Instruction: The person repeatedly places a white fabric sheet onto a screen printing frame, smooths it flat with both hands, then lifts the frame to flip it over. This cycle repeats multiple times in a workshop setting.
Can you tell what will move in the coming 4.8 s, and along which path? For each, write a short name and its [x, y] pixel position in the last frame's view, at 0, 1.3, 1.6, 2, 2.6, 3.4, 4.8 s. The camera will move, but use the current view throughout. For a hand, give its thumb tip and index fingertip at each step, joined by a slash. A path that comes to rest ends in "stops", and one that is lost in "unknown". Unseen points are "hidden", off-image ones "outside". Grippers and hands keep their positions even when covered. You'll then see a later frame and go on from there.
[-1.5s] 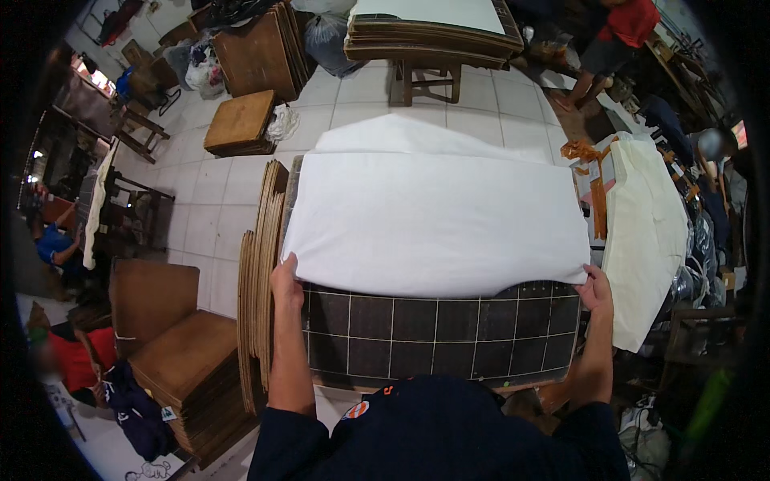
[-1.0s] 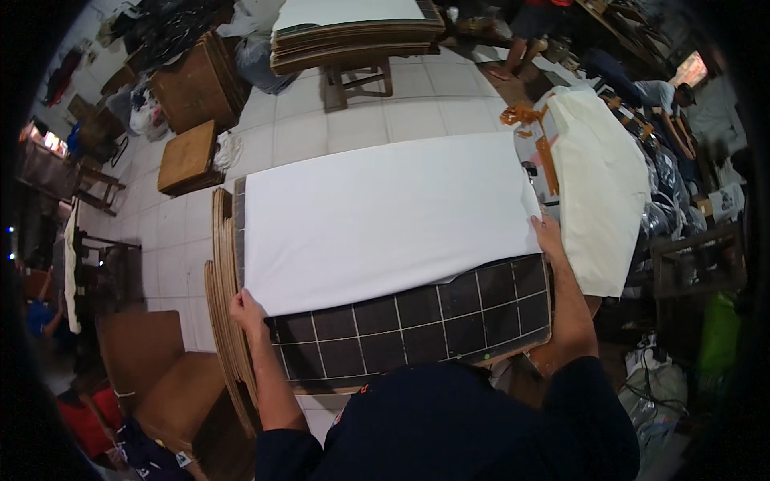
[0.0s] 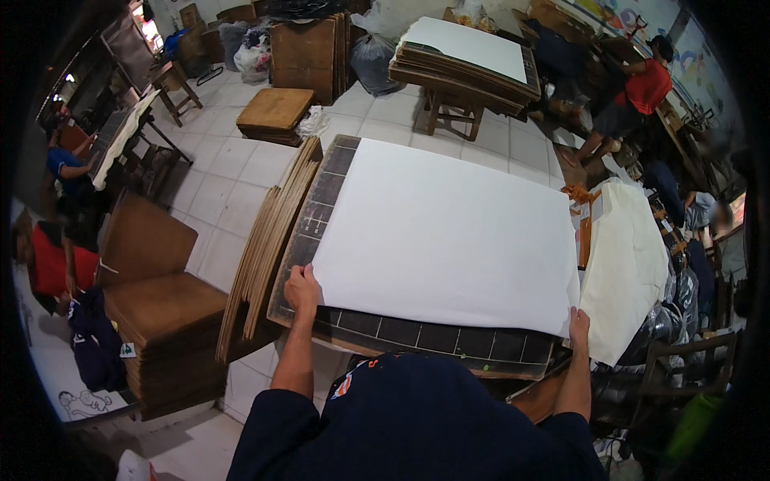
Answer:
white fabric sheet: [451, 238] [444, 264] [443, 261] [447, 263] [447, 268] [474, 162] [456, 239]
left hand: [309, 264]/[304, 271] [296, 321]/[292, 326] unknown
right hand: [573, 306]/[571, 317] [565, 351]/[562, 360] [563, 351]/[561, 362] [561, 353]/[560, 365] [559, 351]/[553, 360] [661, 239]/[653, 229] [576, 310]/[571, 321]

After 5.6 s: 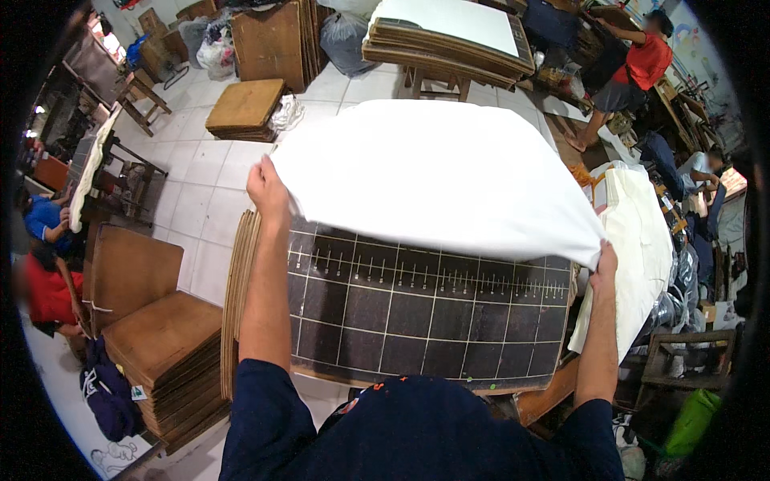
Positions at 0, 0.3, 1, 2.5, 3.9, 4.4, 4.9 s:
white fabric sheet: [439, 178] [438, 217] [450, 242] [450, 277] [448, 281] [443, 281] [441, 281]
left hand: [265, 156]/[277, 164] [298, 225]/[293, 228] [300, 285]/[291, 271] [296, 353]/[289, 339] [294, 355]/[283, 341] [285, 357]/[269, 348] [285, 360]/[303, 355]
right hand: [602, 239]/[595, 235] [586, 261]/[581, 266] [581, 300]/[576, 302] [570, 347]/[567, 349] [565, 348]/[558, 354] [563, 354]/[557, 361] [560, 363]/[550, 368]

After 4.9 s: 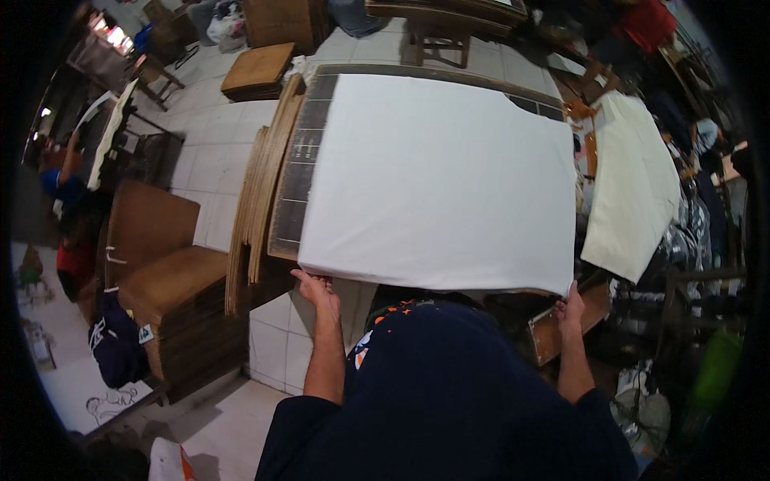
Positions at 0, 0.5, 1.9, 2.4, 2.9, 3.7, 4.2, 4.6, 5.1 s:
left hand: [292, 269]/[311, 269] [346, 265]/[367, 265] [289, 256]/[297, 261] [290, 266]/[293, 268] [388, 202]/[374, 179] [382, 114]/[371, 94] [445, 108]/[444, 89] [466, 116]/[464, 95] [455, 206]/[452, 173]
right hand: [575, 281]/[565, 289] [518, 288]/[507, 291] [477, 293]/[474, 303] [485, 308]/[481, 311] [445, 206]/[440, 183] [443, 157]/[429, 135] [481, 119]/[489, 98] [535, 145]/[551, 126] [521, 179]/[540, 162]

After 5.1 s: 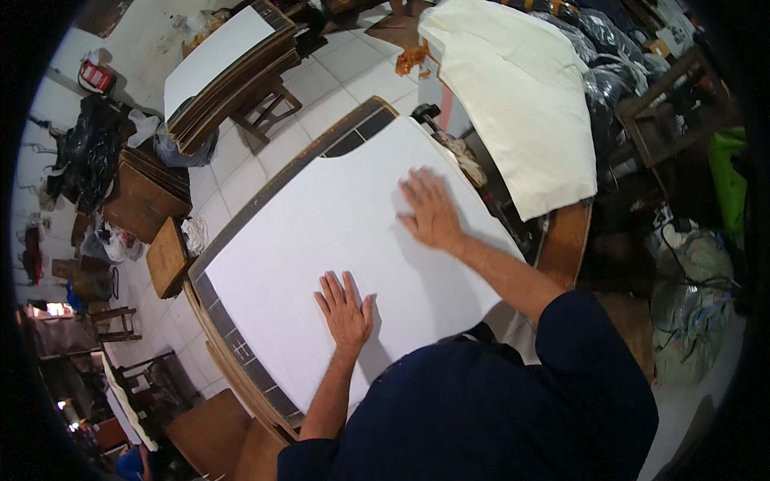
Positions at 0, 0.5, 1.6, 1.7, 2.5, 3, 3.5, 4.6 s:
dark board with grid lines: hidden hidden hidden hidden [269, 399] [256, 395] [250, 427] [265, 465]
left hand: [370, 295]/[343, 273] [416, 351]/[398, 322] [431, 346]/[413, 319] [438, 352]/[422, 327] [299, 436]/[300, 430] [295, 445]/[290, 439] [274, 458]/[288, 454] [247, 479]/[257, 473]
right hand: [402, 217]/[405, 182] [527, 238]/[537, 225] [503, 328]/[502, 326] [512, 328]/[506, 331] [377, 409]/[378, 397] [301, 442]/[300, 429] [255, 410]/[253, 406] [514, 428]/[481, 400]

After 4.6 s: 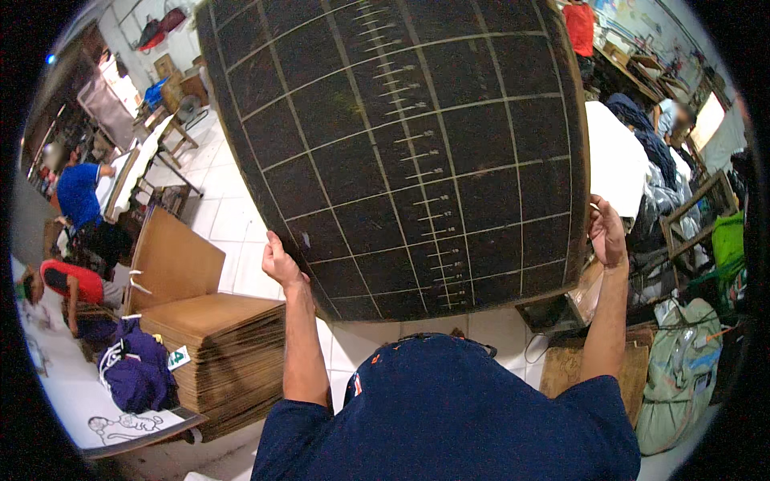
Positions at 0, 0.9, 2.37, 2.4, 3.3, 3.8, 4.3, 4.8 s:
dark board with grid lines: [415, 156] [568, 150] [467, 183] stops
left hand: [267, 230]/[284, 235] [460, 194]/[454, 201] [361, 217]/[349, 216] [361, 217]/[349, 216] [429, 177]/[411, 161] [433, 161]/[422, 151] [429, 159]/[425, 153] [426, 150]/[422, 150]
right hand: [606, 201]/[585, 197] [647, 248]/[638, 240] [582, 244]/[588, 252] [582, 244]/[587, 252] [586, 244]/[585, 256] stops

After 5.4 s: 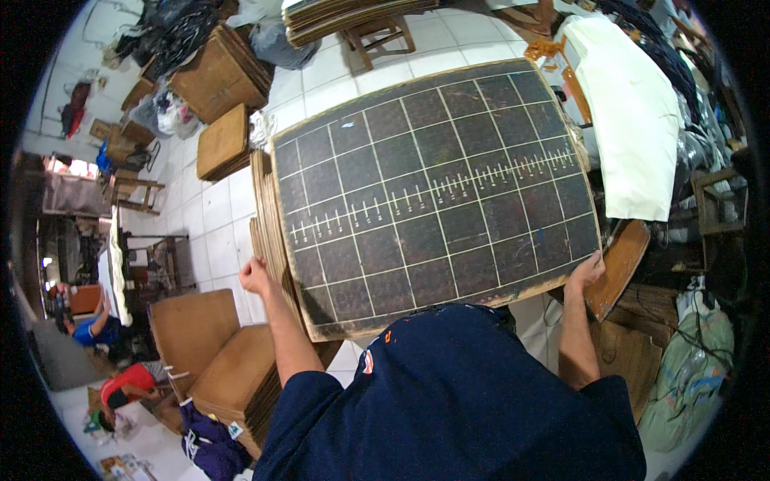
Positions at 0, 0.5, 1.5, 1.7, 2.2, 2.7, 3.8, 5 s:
dark board with grid lines: [433, 192] [430, 194] [478, 178] stops
off-white fabric sheet: [628, 117] [628, 117] [628, 117] [628, 117] [633, 127] [640, 129] [638, 100] [615, 166]
left hand: [253, 256]/[253, 259] [275, 360]/[272, 358] [320, 286]/[306, 285] [402, 246]/[388, 239] [579, 206]/[575, 198] [625, 189]/[622, 197] [673, 124]/[670, 136] [577, 209]/[583, 214]
right hand: [599, 250]/[598, 254] [598, 241]/[592, 247] [610, 213]/[612, 209] [609, 218]/[613, 213] [623, 205]/[626, 202] [632, 202]/[629, 193] [685, 159]/[680, 152] [603, 242]/[597, 222]

